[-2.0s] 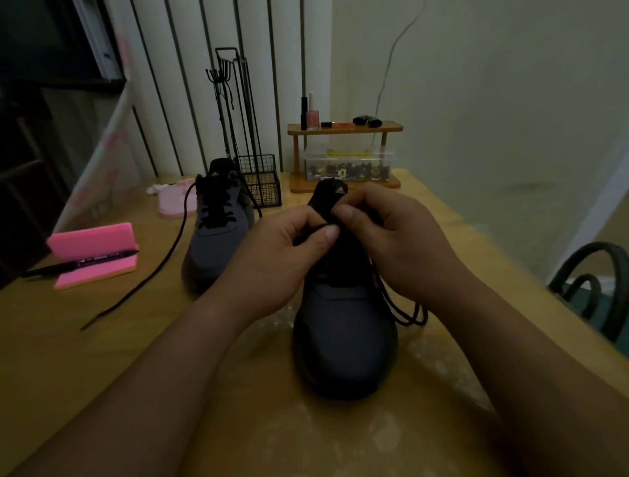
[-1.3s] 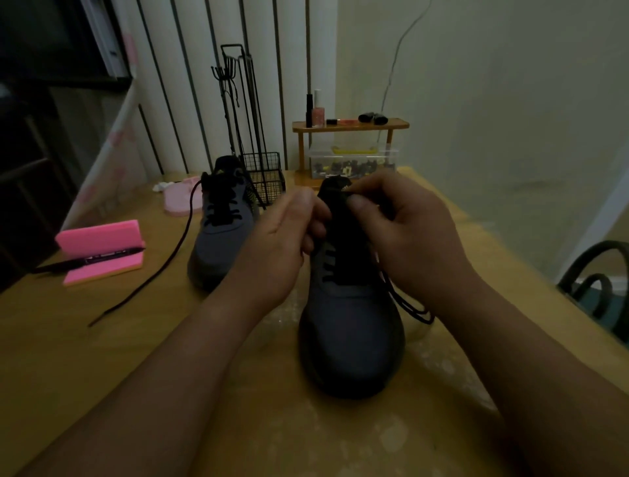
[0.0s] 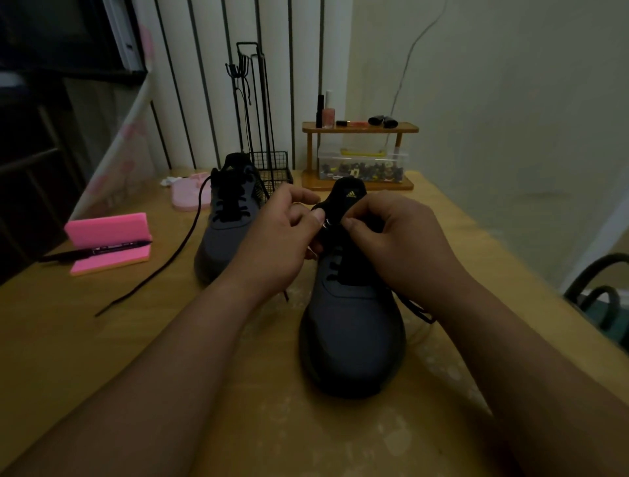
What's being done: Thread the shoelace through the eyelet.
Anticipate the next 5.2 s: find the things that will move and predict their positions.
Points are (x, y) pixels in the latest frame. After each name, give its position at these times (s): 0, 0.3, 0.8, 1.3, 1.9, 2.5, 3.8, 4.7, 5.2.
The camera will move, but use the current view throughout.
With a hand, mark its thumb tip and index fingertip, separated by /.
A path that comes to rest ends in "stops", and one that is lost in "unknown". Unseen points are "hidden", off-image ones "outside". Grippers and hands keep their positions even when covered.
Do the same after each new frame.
black shoelace: (352, 254) (352, 255) (350, 254) (352, 247) (353, 249) (353, 250) (364, 258) (355, 250) (354, 251)
left hand: (318, 210)/(318, 200) (320, 209)/(320, 198) (309, 209)/(316, 223) (320, 210)/(306, 237) (324, 223)/(308, 249) (291, 235)/(294, 201) (383, 224)/(377, 216) (329, 221)/(329, 204) (320, 215)/(312, 215)
right hand: (348, 219)/(345, 220) (347, 217)/(343, 220) (344, 215)/(338, 202) (390, 188)/(381, 177) (391, 197)/(381, 209) (369, 223)/(378, 249) (379, 228)/(378, 230) stops

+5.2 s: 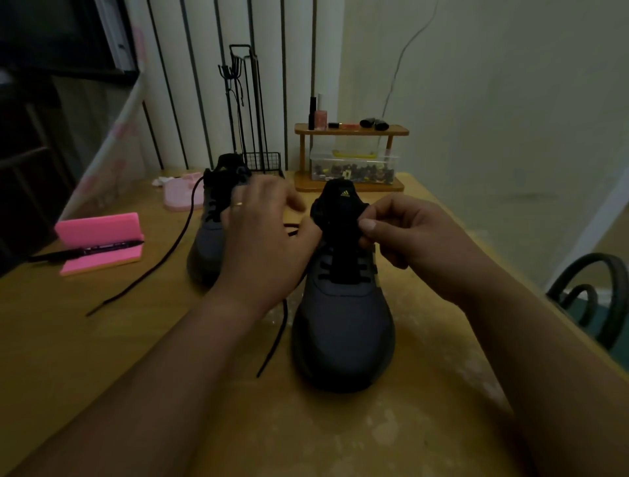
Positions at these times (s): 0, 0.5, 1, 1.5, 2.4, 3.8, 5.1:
left hand: (311, 215)/(304, 215) (360, 226)/(348, 228) (337, 211)/(335, 225) (353, 196)/(357, 203) (362, 219)/(362, 222) (358, 216)/(357, 221) (314, 192)/(317, 179)
right hand: (367, 226)/(364, 228) (362, 225)/(357, 230) (378, 199)/(365, 200) (372, 203)/(370, 209) (377, 213)/(374, 212) (407, 195)/(399, 197) (414, 191)/(399, 210)

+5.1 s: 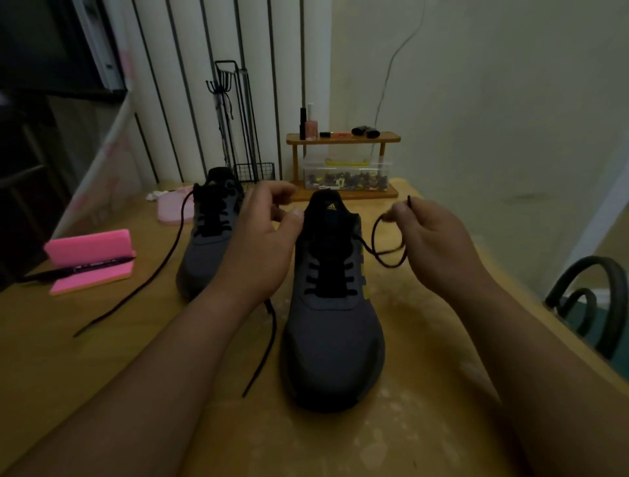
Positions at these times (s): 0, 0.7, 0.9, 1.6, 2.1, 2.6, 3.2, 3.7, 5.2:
dark gray sneaker: (331, 307) (330, 307) (329, 307) (329, 306) (329, 306) (326, 306) (326, 306) (326, 306) (346, 310)
black shoelace: (336, 258) (331, 261) (327, 262) (326, 265) (326, 264) (326, 261) (327, 255) (323, 256) (274, 274)
left hand: (298, 205)/(300, 192) (314, 224)/(295, 242) (296, 227)/(300, 239) (291, 236)/(300, 243) (294, 231)/(300, 237) (284, 224)/(290, 226) (296, 222)/(296, 232) (267, 205)/(263, 210) (271, 233)/(271, 217)
right hand: (400, 201)/(386, 220) (324, 194)/(316, 191) (321, 203)/(315, 197) (325, 221)/(321, 222) (321, 224)/(318, 221) (321, 226)/(308, 209) (366, 189)/(364, 164) (352, 204)/(347, 177) (296, 251)/(290, 228)

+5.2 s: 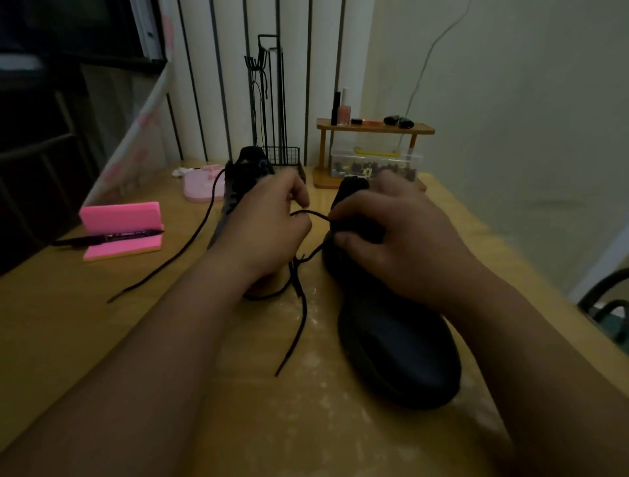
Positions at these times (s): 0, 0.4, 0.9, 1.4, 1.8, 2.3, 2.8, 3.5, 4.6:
black shoelace: (310, 258) (311, 258) (326, 257) (345, 256) (356, 258) (375, 258) (377, 258) (381, 255) (384, 265)
left hand: (310, 216)/(312, 199) (339, 190)/(342, 181) (349, 200)/(357, 175) (327, 192)/(329, 195) (360, 191)/(347, 214) (374, 190)/(370, 199) (382, 209)/(386, 196) (375, 201)/(372, 211) (402, 209)/(403, 216)
right hand: (338, 236)/(332, 212) (340, 202)/(345, 221) (358, 214)/(360, 205) (374, 189)/(374, 205) (383, 185)/(382, 193) (375, 198)/(372, 196) (381, 197)/(382, 204) (392, 174)/(389, 180) (410, 221)/(412, 211)

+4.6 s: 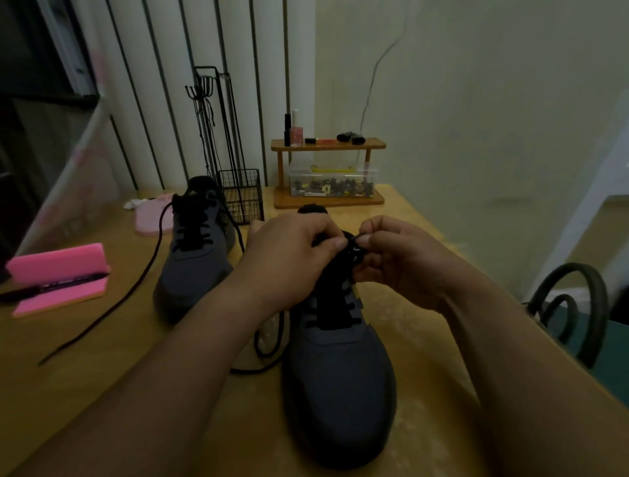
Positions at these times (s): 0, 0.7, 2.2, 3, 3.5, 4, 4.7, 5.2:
black shoelace: (332, 291) (331, 289) (331, 282) (329, 279) (332, 279) (333, 278) (340, 284) (343, 284)
left hand: (345, 234)/(347, 240) (339, 230)/(341, 241) (318, 221)/(337, 235) (292, 223)/(321, 222) (301, 256)/(286, 275) (307, 220)/(304, 199) (346, 227)/(342, 246) (352, 232)/(333, 264)
right hand: (356, 243)/(357, 233) (356, 243)/(355, 236) (408, 207)/(414, 213) (374, 226)/(382, 242) (366, 244)/(382, 258) (381, 206)/(381, 230) (359, 216)/(353, 223) (374, 240)/(389, 265)

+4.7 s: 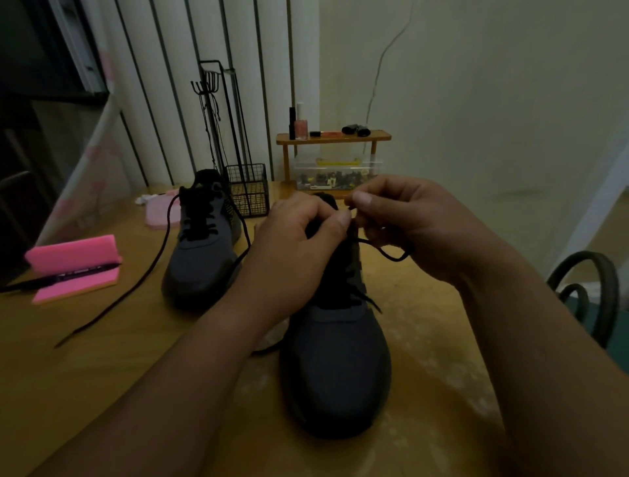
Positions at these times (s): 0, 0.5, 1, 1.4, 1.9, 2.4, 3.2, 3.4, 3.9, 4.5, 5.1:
dark gray sneaker: (334, 319) (334, 319) (334, 319) (334, 319) (334, 319) (324, 317) stops
black shoelace: (340, 269) (342, 269) (340, 266) (336, 266) (335, 264) (328, 267) (327, 268) (326, 269) (325, 268) (324, 256) (321, 257)
left hand: (345, 213)/(342, 232) (351, 217)/(332, 250) (327, 193)/(316, 233) (329, 202)/(321, 233) (320, 200)/(298, 220) (286, 220)/(294, 236) (291, 219)/(295, 234) (294, 218)/(297, 233) (298, 220)/(303, 229) (273, 197)/(274, 216) (261, 203)/(266, 204)
right hand: (359, 202)/(353, 209) (373, 225)/(389, 250) (376, 220)/(382, 243) (346, 223)/(343, 227) (347, 197)/(345, 201) (328, 218)/(324, 221) (314, 221)/(312, 222) (316, 224)/(314, 224) (316, 216)/(312, 216) (369, 180)/(361, 182) (351, 202)/(349, 193)

